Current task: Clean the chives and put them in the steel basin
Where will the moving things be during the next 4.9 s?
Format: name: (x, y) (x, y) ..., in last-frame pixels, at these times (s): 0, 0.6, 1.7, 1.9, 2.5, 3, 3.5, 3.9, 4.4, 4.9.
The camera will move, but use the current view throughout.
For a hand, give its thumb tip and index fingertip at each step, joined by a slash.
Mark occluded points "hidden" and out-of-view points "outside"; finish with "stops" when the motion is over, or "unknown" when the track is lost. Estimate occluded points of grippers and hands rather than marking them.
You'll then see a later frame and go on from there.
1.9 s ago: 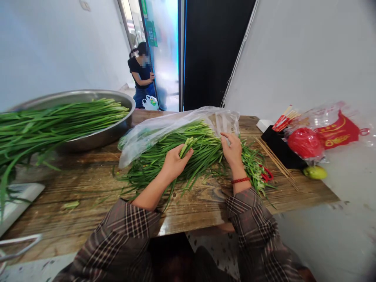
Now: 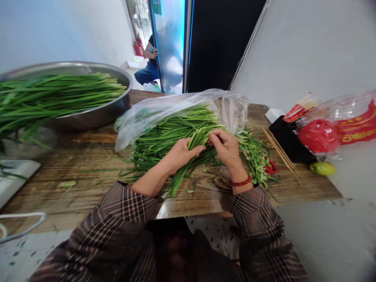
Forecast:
bunch of green chives: (189, 154) (184, 148) (189, 150) (188, 149) (191, 149) (189, 150) (187, 150) (188, 150) (191, 152) (186, 150)
left hand: (206, 147)/(199, 152) (202, 140)/(196, 139) (205, 144)/(199, 143) (204, 144)/(199, 144) (201, 145)/(200, 142) (202, 143)/(197, 144) (200, 144)/(195, 145) (200, 144)/(196, 144) (202, 147)/(200, 143) (202, 143)/(197, 142)
right hand: (215, 132)/(212, 137) (231, 130)/(229, 131) (215, 138)/(215, 121) (214, 139)/(213, 124) (208, 141)/(209, 142) (207, 141)/(209, 145) (223, 131)/(223, 137) (209, 140)/(210, 136) (216, 132)/(214, 139) (213, 135)/(210, 132)

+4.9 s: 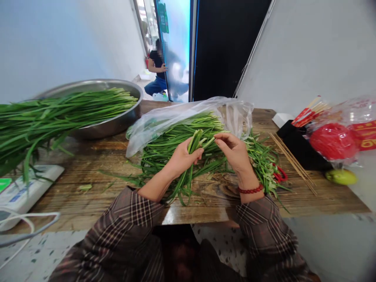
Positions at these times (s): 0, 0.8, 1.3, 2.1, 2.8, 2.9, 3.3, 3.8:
bunch of green chives: (190, 157) (193, 158) (188, 158) (192, 158) (196, 153) (195, 155) (240, 130) hidden
left hand: (206, 150)/(201, 149) (211, 154)/(206, 153) (202, 143)/(198, 146) (206, 150)/(202, 150) (201, 154)/(202, 131) (200, 156)/(200, 130) (188, 150)/(196, 140) (192, 139)/(189, 123)
right hand: (216, 142)/(214, 138) (211, 143)/(207, 143) (206, 147)/(205, 147) (210, 142)/(209, 140) (201, 147)/(195, 140) (199, 148)/(195, 141) (325, 84)/(302, 106) unknown

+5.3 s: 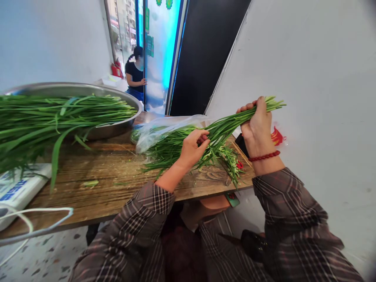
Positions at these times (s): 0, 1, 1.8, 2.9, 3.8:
bunch of green chives: (232, 123) (241, 126) (236, 128) (244, 129) (245, 133)
left hand: (207, 141)/(210, 136) (182, 138)/(183, 143) (214, 140)/(214, 142) (191, 152)/(189, 158) (192, 153)/(190, 160)
right hand: (264, 91)/(255, 106) (284, 105)/(282, 110) (271, 97)/(262, 109) (286, 110)/(285, 116) (287, 109)/(284, 115)

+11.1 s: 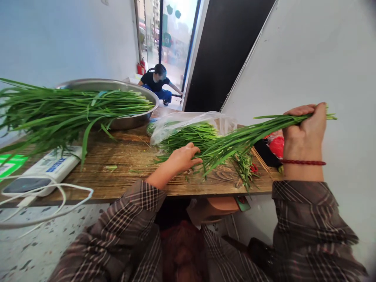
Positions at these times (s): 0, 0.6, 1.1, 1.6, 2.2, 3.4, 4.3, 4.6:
bunch of green chives: (258, 132) (218, 143) (180, 116) (101, 108) hidden hidden hidden hidden
left hand: (200, 160)/(198, 157) (226, 139)/(224, 127) (193, 119)/(192, 115) (139, 113)/(130, 101) (193, 135)/(195, 129) (200, 146)/(202, 146) stops
right hand: (321, 102)/(316, 109) (228, 109)/(228, 120) (217, 138)/(214, 131) (219, 156)/(218, 155) (227, 149)/(223, 151) (214, 136)/(212, 135) (214, 141)/(211, 137) (207, 144)/(204, 136)

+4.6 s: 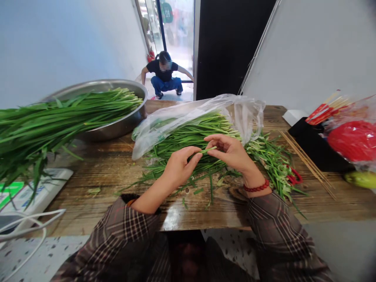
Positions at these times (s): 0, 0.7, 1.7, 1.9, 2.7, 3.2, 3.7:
few chive stalks: (199, 154) (198, 152) (186, 150) (185, 151) (193, 156) stops
left hand: (201, 155)/(204, 154) (198, 153)/(198, 156) (193, 148)/(193, 149) (193, 148)/(194, 150) (202, 156)/(199, 164) (203, 155)/(196, 165) (200, 154)/(194, 162)
right hand: (208, 153)/(204, 141) (211, 151)/(211, 147) (219, 164)/(217, 164) (218, 159)/(218, 162) (209, 148)/(207, 153) (205, 151)/(204, 155) (227, 131)/(226, 146)

